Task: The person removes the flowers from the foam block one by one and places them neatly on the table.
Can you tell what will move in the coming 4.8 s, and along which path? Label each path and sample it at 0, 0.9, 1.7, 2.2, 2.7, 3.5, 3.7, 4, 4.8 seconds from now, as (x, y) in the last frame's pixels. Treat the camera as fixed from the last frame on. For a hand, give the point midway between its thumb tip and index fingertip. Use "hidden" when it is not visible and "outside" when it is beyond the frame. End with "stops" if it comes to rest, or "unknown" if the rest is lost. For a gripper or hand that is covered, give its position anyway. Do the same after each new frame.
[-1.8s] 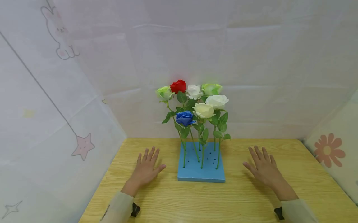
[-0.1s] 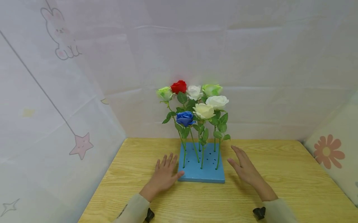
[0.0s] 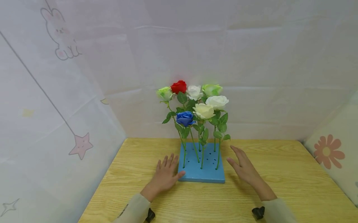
white artificial rose: (220, 127) (220, 127) (220, 127) (221, 127) (223, 125) (234, 122) (239, 123) (245, 125) (247, 136)
right hand: (225, 152) (220, 151) (214, 153) (212, 154) (213, 153) (222, 152) (227, 153) (233, 155) (239, 166)

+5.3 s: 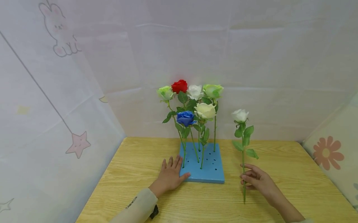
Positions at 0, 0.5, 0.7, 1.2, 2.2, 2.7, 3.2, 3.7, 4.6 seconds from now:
white artificial rose: (243, 141) (240, 145) (239, 147) (238, 152) (234, 158) stops
right hand: (237, 170) (236, 172) (237, 173) (236, 176) (234, 179) (234, 182) (235, 180) (228, 169) (213, 160)

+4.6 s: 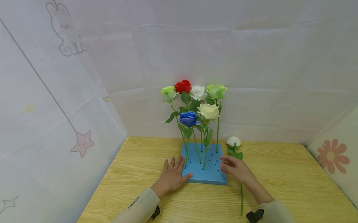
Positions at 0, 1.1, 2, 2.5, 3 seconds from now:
right hand: (216, 161) (203, 157) (196, 158) (195, 159) (197, 156)

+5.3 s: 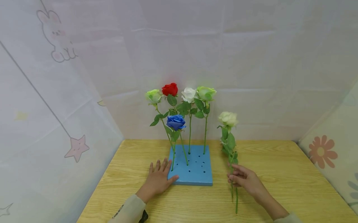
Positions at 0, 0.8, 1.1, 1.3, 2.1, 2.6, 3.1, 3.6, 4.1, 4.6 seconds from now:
cream artificial rose: (229, 146) (228, 153) (228, 155) (225, 156) (220, 163) (219, 163) (217, 161) stops
right hand: (226, 170) (223, 175) (222, 176) (220, 176) (217, 179) (216, 179) (213, 171) (202, 165) (193, 161) (185, 158)

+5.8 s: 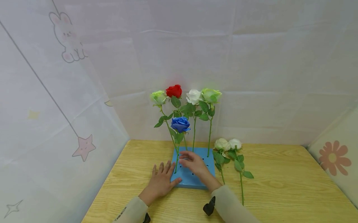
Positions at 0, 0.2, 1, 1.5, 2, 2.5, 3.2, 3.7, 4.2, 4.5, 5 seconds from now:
blue artificial rose: (179, 141) (179, 141) (178, 142) (178, 143) (177, 145) (177, 146) (183, 134) (194, 134) (203, 138) (212, 140) (226, 143)
right hand: (175, 156) (173, 156) (170, 157) (170, 158) (169, 159) (170, 158) (175, 149) (186, 151) (196, 155) (204, 157) (219, 159)

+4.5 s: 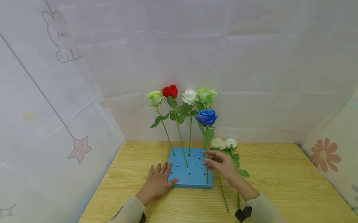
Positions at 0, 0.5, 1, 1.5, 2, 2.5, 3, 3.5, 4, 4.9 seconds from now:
blue artificial rose: (208, 139) (222, 142) (235, 145) (246, 148) (251, 150) (254, 153) (251, 155) (250, 157) stops
right hand: (200, 156) (215, 158) (229, 161) (238, 162) (244, 163) (247, 165) (247, 167) (246, 168) (247, 168) (236, 155)

